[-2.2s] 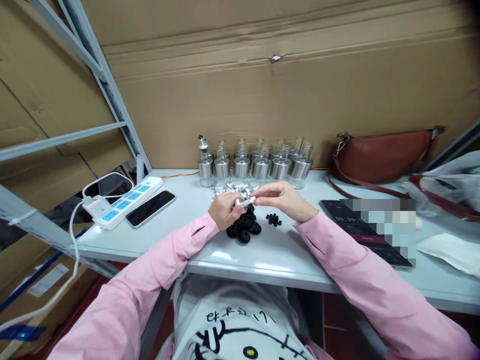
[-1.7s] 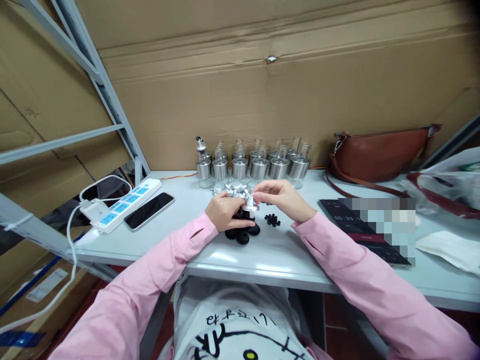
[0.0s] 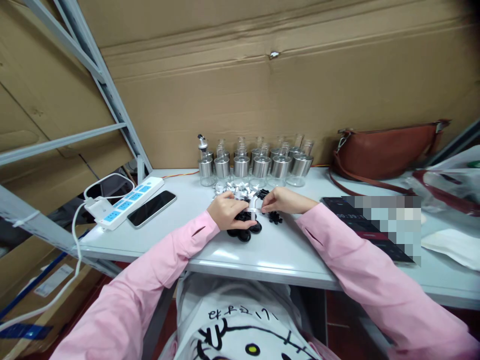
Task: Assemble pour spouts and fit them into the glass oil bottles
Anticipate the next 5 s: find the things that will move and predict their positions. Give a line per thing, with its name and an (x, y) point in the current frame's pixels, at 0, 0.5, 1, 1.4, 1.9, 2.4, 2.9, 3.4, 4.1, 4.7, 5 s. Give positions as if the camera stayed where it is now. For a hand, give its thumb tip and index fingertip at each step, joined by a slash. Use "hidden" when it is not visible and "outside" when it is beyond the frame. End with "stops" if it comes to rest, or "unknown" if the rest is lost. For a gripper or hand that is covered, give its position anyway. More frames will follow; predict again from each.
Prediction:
small black spout plug: (263, 210) (262, 196) (257, 195) (256, 195) (257, 196) (257, 197) (257, 196) (257, 196) hidden hidden hidden
left hand: (256, 224)/(246, 212) (257, 223)/(246, 212) (256, 223)/(246, 211) (258, 223)/(246, 212) (255, 222)/(244, 211) (253, 220)/(246, 210) (251, 219)/(246, 209) (250, 220)/(247, 209) (252, 219)/(246, 208) (253, 220)/(249, 206) (254, 221)/(251, 203)
right hand: (259, 213)/(263, 214) (259, 190)/(261, 194) (258, 193)/(256, 192) (256, 196)/(257, 195) (266, 216)/(262, 212) (261, 198)/(256, 197) (260, 198)/(255, 194) (260, 198)/(256, 190) (259, 196)/(252, 196) (260, 198)/(251, 196) (256, 206)/(250, 199)

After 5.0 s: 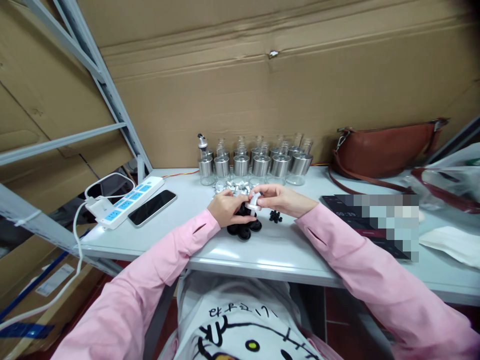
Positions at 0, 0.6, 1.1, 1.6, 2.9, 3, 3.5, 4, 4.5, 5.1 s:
silver pour spout: (253, 202) (260, 184) (258, 185) (255, 194) (258, 187) (258, 186) (263, 180) (254, 184) (251, 188) (247, 186)
round black stopper: hidden hidden (238, 205) (238, 194) (243, 193) stops
left hand: (254, 220)/(251, 202) (237, 211)/(243, 202) (237, 213)/(243, 203) (237, 202)/(241, 191) (237, 196)/(242, 192) (238, 197)/(241, 194) (239, 199)/(239, 199) (243, 201)/(240, 201) (243, 202)/(241, 199) (241, 201)/(247, 185)
right hand: (256, 204)/(250, 198) (261, 184)/(255, 182) (258, 186)/(254, 185) (254, 194)/(251, 194) (260, 185)/(257, 183) (261, 185)/(257, 183) (263, 176)/(262, 177) (257, 183)/(254, 179) (254, 187)/(253, 185) (249, 200)/(251, 188)

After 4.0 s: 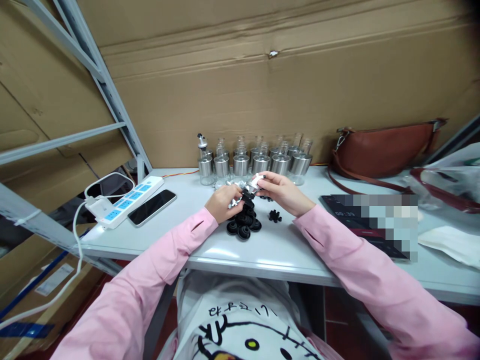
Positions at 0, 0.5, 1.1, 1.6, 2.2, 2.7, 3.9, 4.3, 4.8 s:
silver pour spout: (254, 184) (251, 187) (247, 185) (247, 185) (247, 186) (246, 188) (246, 190) (246, 190) (244, 194)
left hand: (243, 201)/(240, 201) (243, 201)/(241, 199) (241, 201)/(247, 185) (241, 201)/(246, 186) (243, 203)/(246, 189) (244, 202)/(246, 191) (245, 199)/(247, 189) (244, 200)/(241, 191) (242, 203)/(239, 200)
right hand: (257, 183)/(254, 179) (254, 187)/(253, 185) (249, 200)/(251, 188) (248, 202)/(250, 188) (250, 203)/(247, 189) (251, 203)/(248, 191) (248, 199)/(249, 192) (249, 200)/(251, 188) (249, 202)/(246, 192)

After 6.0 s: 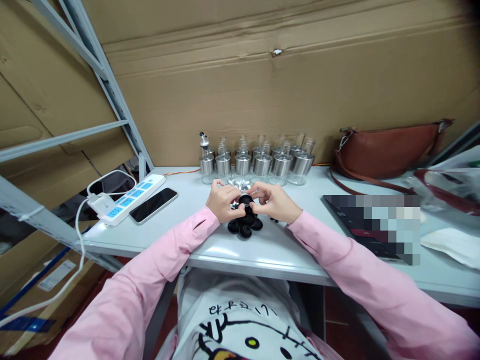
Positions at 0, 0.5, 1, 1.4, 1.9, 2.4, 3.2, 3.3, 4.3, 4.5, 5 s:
silver pour spout: hidden hidden (247, 186) (247, 186) (246, 193) (246, 197) (247, 196) stops
black spout flip cap: hidden hidden hidden hidden hidden hidden (270, 193) (270, 193) (260, 184) (259, 180) (256, 186)
left hand: (242, 204)/(237, 204) (243, 204)/(237, 204) (247, 201)/(246, 189) (251, 204)/(248, 189) (252, 206)/(252, 191) (251, 205)/(252, 195) (252, 206)/(253, 196) (252, 206)/(253, 196) (250, 206)/(253, 197) stops
right hand: (251, 206)/(249, 200) (251, 206)/(250, 199) (249, 200)/(256, 190) (250, 199)/(254, 192) (249, 200)/(252, 195) (269, 179)/(268, 176) (271, 194)/(269, 196) (270, 193)/(269, 196) (260, 187)/(264, 186) (261, 183)/(265, 182) (256, 189)/(260, 187)

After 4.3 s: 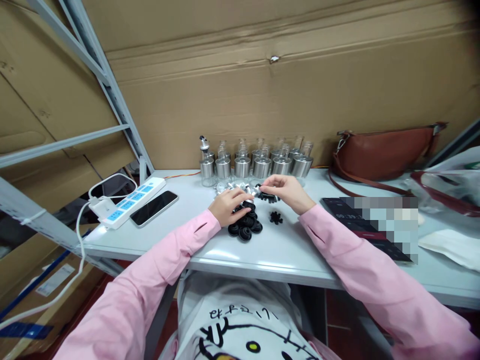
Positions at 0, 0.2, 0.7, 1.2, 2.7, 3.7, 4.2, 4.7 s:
black spout flip cap: (259, 187) (259, 182) (255, 188) (254, 189) (253, 189) (249, 192) stops
left hand: (251, 209)/(253, 200) (249, 208)/(254, 201) (248, 209)/(253, 203) (248, 210)/(253, 189) (249, 209)/(254, 186) (241, 210)/(248, 188) stops
right hand: (260, 189)/(264, 188) (261, 186)/(265, 185) (256, 192)/(260, 190) (255, 195)/(258, 190) (252, 195)/(256, 191) (253, 199)/(248, 200) (252, 203)/(247, 202) (249, 204)/(244, 200)

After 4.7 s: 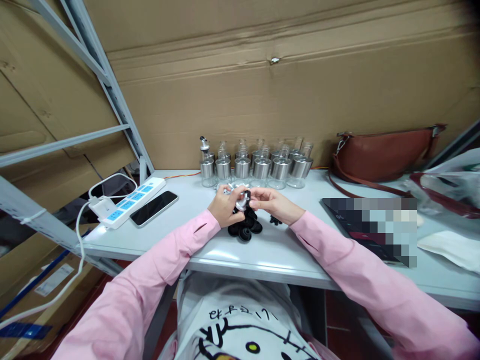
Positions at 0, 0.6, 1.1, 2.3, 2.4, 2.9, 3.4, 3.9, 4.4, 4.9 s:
silver pour spout: (242, 201) (242, 200) (249, 191) (268, 175) (268, 173) (271, 171) (266, 163) (268, 169) (267, 171) (270, 175)
round black stopper: hidden (239, 207) (246, 199) (264, 181) (265, 180) (270, 178) (264, 173) (267, 182) (266, 182) (268, 186)
black spout flip cap: (247, 194) (246, 192) (254, 183) (273, 167) (273, 164) (273, 164) (271, 154) (271, 159) (271, 160) (274, 164)
glass oil bottle with steel sleeve: (223, 170) (223, 170) (223, 170) (216, 150) (223, 163) (260, 224) stops
left hand: (238, 212)/(248, 189) (239, 210)/(247, 187) (245, 204)/(245, 180) (225, 157)/(223, 137) (231, 163)/(230, 140) (268, 213)/(277, 190) (274, 220)/(257, 178) (279, 227)/(255, 173) (278, 224)/(257, 172) (275, 227)/(262, 176)
right hand: (248, 204)/(243, 201) (248, 203)/(244, 202) (255, 192)/(251, 190) (275, 168)/(268, 172) (276, 167)/(268, 171) (279, 163)/(271, 162) (277, 155)/(270, 150) (278, 158)/(268, 154) (276, 162)/(263, 155) (279, 167)/(266, 161)

